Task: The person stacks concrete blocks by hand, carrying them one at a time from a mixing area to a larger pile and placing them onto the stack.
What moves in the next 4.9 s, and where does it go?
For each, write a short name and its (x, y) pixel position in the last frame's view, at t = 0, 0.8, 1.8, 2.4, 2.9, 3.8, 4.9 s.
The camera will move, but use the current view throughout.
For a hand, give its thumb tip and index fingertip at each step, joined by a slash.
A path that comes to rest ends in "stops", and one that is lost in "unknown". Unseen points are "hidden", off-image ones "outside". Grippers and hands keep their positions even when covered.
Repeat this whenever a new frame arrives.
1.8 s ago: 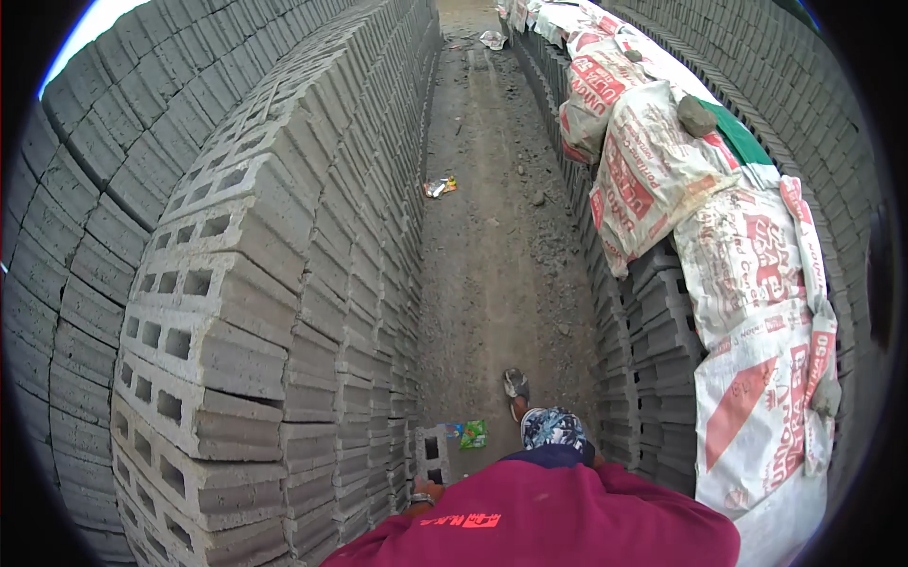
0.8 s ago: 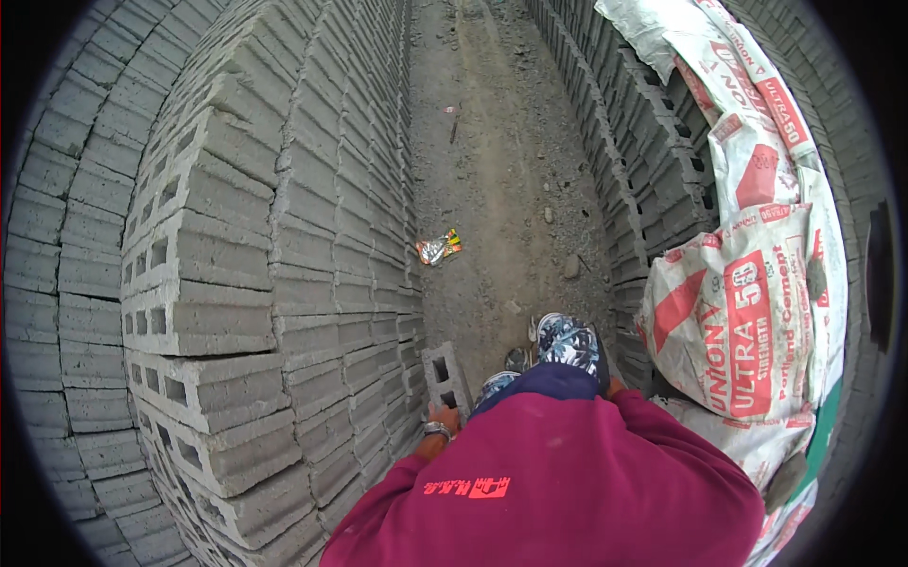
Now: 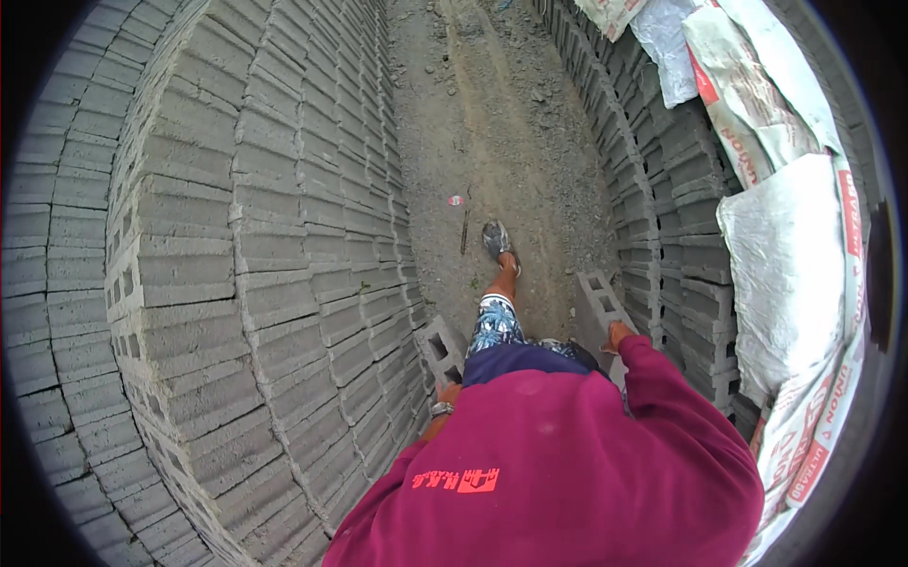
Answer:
gray hollow concrete block: (444, 361) (410, 158) (433, 12) outside outside outside outside
gray hollow concrete block: (606, 319) (549, 92) (483, 11) outside stops
left hand: (466, 394)/(463, 395) (412, 158)/(412, 158) outside/(424, 5) outside outside outside outside
right hand: (601, 352)/(613, 341) (554, 97)/(557, 96) (470, 7)/(474, 7) outside outside outside outside

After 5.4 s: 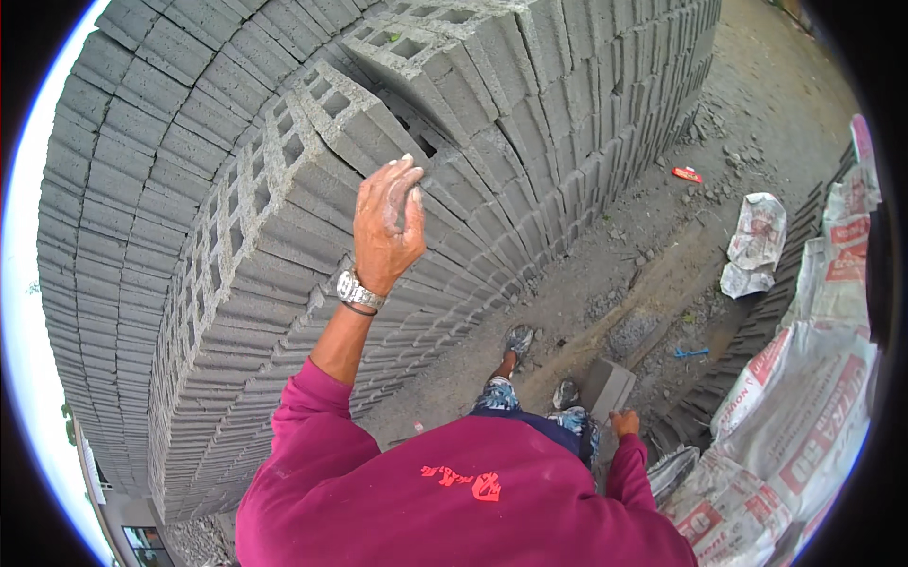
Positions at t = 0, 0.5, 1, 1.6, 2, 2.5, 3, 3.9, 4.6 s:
gray hollow concrete block: (607, 388) (607, 388) (599, 381) (594, 388) (582, 381) (572, 369) (282, 285) (262, 151) (255, 169)
left hand: (417, 202)/(418, 178) (405, 472)/(403, 471) (381, 504)/(384, 508) (436, 441)/(436, 445) (536, 379)/(543, 391) (566, 358)/(599, 359) (378, 351)/(396, 311) (235, 301)/(257, 277) (259, 283)/(273, 289)
right hand: (610, 411)/(620, 414) (612, 405)/(618, 404) (605, 379)/(615, 376) (595, 411)/(614, 397) (618, 431)/(631, 403) (583, 455)/(578, 412) (163, 243)/(123, 264) (359, 21)/(305, 7) outside

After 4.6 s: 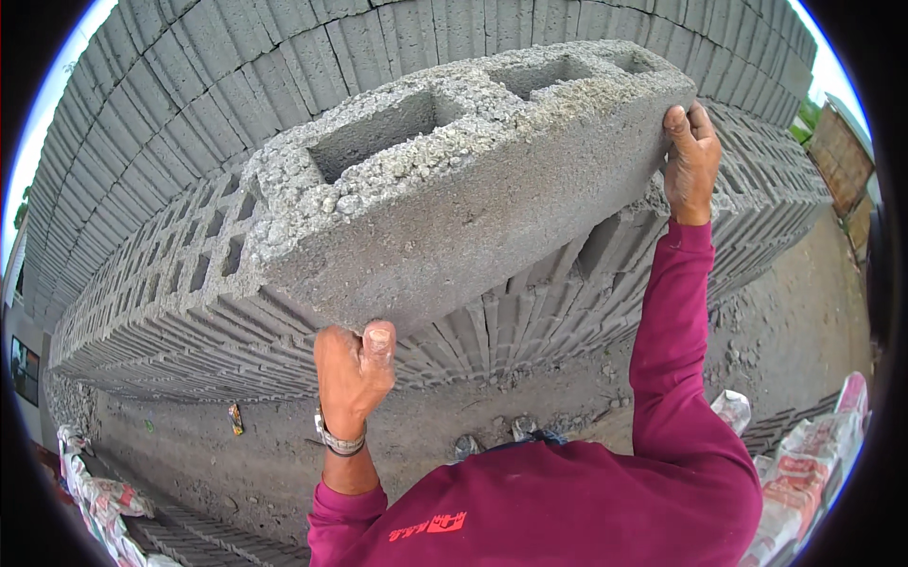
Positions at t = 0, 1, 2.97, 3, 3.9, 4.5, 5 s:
gray hollow concrete block: (461, 191) (533, 25) (525, 57) (523, 56) (522, 61) (194, 250) hidden
left hand: (385, 330)/(367, 319) outside (441, 59)/(412, 72) (441, 58)/(412, 72) (414, 74)/(393, 62) (242, 451)/(256, 446) (179, 472)/(179, 451)
right hand: (676, 108)/(671, 92) outside (640, 24)/(628, 24) (638, 21)/(628, 22) (631, 25)/(636, 34) (231, 398)/(242, 395) (188, 469)/(187, 465)

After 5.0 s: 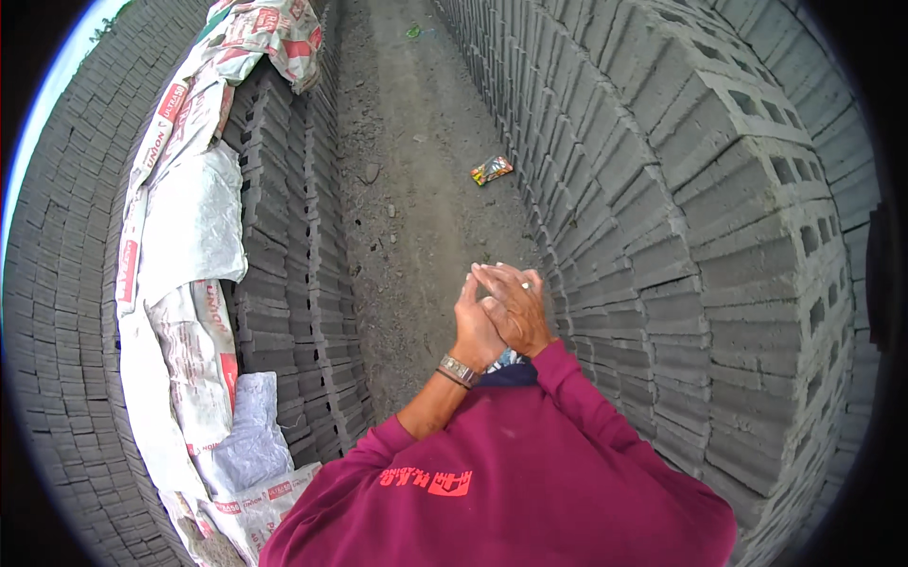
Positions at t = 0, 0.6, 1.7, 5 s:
left hand: (473, 273)/(518, 269) (314, 152)/(327, 157) outside outside
right hand: (492, 302)/(488, 273) (482, 156)/(490, 163) outside outside

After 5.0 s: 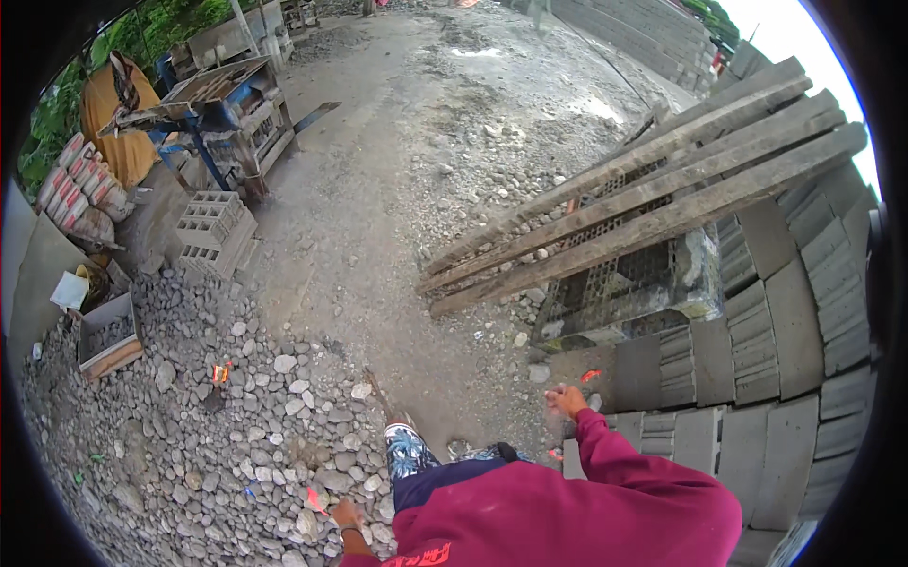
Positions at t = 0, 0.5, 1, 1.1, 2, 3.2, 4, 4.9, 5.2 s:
left hand: (345, 495)/(351, 500) (303, 310)/(307, 317) (309, 193)/(309, 204) (308, 192)/(308, 203) (329, 63)/(332, 68) (261, 81)/(260, 83) (214, 82)/(215, 83) (169, 91)/(170, 93) (161, 97)/(163, 96)
right hand: (548, 393)/(550, 396) (474, 317)/(480, 324) (435, 173)/(440, 183) (427, 141)/(432, 151) (404, 65)/(407, 70) (295, 49)/(298, 51) (219, 63)/(221, 65) (180, 64)/(181, 66) (166, 71)/(167, 73)

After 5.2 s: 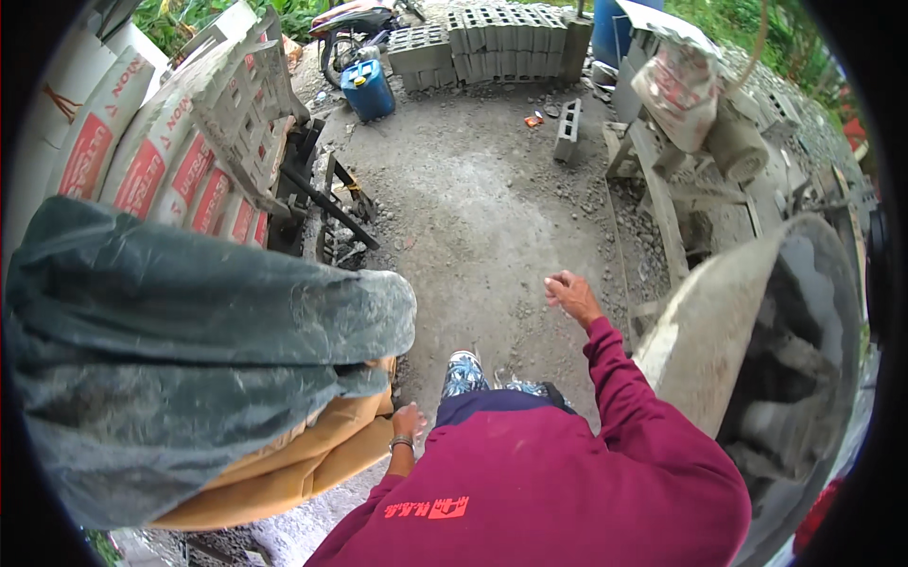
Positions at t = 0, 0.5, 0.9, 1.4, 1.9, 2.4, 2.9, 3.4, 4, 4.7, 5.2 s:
gray hollow concrete block: (457, 33) (457, 33) (457, 33) (457, 33) (457, 33) (457, 33) (454, 32) (451, 35) (465, 96) (541, 135) (548, 157)
gray hollow concrete block: (475, 30) (475, 30) (475, 30) (475, 30) (475, 30) (475, 30) (475, 30) (475, 30) (477, 34) (446, 84) (414, 165)
left hand: (414, 404)/(420, 412) (405, 264)/(401, 276) (410, 111)/(412, 119) (409, 99)/(406, 108) (439, 24)/(437, 29) (452, 27)/(453, 22) (453, 31)/(453, 32) (449, 33)/(448, 35) (489, 85)/(487, 88) (553, 109)/(549, 117) (540, 123)/(544, 126)
right hand: (548, 283)/(548, 284) (553, 242)/(557, 252) (538, 167)/(543, 176) (511, 39)/(514, 45) (497, 32)/(501, 36) (473, 19)/(474, 20) (469, 23)/(471, 23) (464, 33)/(474, 28) (468, 22)/(476, 23) (459, 62)/(450, 66) (423, 138)/(416, 145)

